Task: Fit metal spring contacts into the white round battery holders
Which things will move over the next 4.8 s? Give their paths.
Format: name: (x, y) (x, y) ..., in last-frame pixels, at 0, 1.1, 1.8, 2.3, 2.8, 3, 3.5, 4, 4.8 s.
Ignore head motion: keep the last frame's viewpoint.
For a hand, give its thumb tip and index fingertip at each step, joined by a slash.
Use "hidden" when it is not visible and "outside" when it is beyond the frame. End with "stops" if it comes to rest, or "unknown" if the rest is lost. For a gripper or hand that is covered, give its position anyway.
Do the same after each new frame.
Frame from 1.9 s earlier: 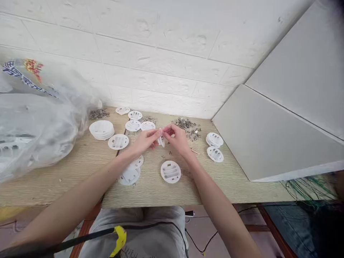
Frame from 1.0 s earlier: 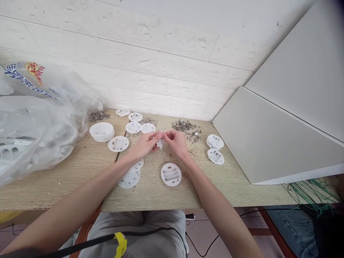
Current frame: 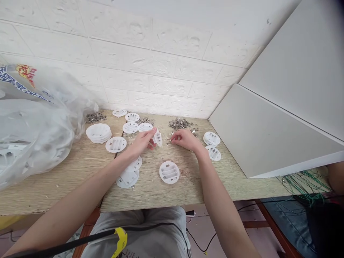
short thin metal tool: (170, 141) (169, 137) (162, 138) (162, 136) (161, 137) (161, 137) (162, 136) (166, 134) (166, 133)
left hand: (160, 127)/(156, 138) (155, 124)/(158, 135) (154, 125)/(156, 138) (152, 123)/(158, 135) (152, 124)/(158, 135) (154, 125)/(158, 137) (153, 124)/(156, 138) (154, 124)/(156, 138) (161, 131)/(154, 143)
right hand: (173, 142)/(171, 142) (171, 136)/(170, 139) (162, 137)/(159, 139) (164, 135)/(163, 139) (163, 136)/(161, 140) (162, 136)/(160, 140) (163, 136)/(161, 140) (162, 134)/(164, 138) (161, 138)/(166, 141)

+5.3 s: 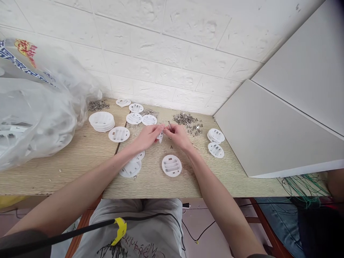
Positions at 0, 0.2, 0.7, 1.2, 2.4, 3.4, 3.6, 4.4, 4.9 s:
short thin metal tool: (170, 126) (170, 126) (171, 124) (163, 130) stops
left hand: (167, 124)/(161, 136) (168, 125)/(162, 136) (162, 119)/(159, 134) (161, 119)/(156, 132) (161, 119)/(156, 133) (162, 121)/(153, 135) (164, 123)/(157, 137) stops
right hand: (163, 129)/(169, 134) (162, 129)/(169, 134) (165, 124)/(167, 131) (164, 132)/(163, 136) stops

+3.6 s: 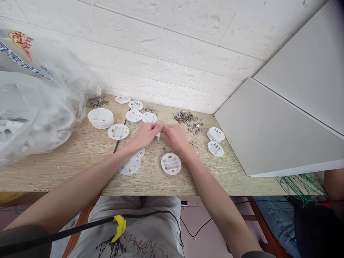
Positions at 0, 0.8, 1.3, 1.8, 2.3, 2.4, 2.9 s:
short thin metal tool: (163, 127) (163, 128) (163, 127) (169, 124) (168, 122) stops
left hand: (164, 121)/(156, 134) (163, 118)/(157, 132) (164, 120)/(157, 133) (164, 121)/(165, 126) (163, 130)/(160, 127) (164, 130)/(160, 127) (166, 129)/(160, 122)
right hand: (163, 129)/(162, 134) (164, 129)/(163, 133) (166, 130)/(164, 135) (164, 124)/(164, 128) (162, 127)/(162, 126) stops

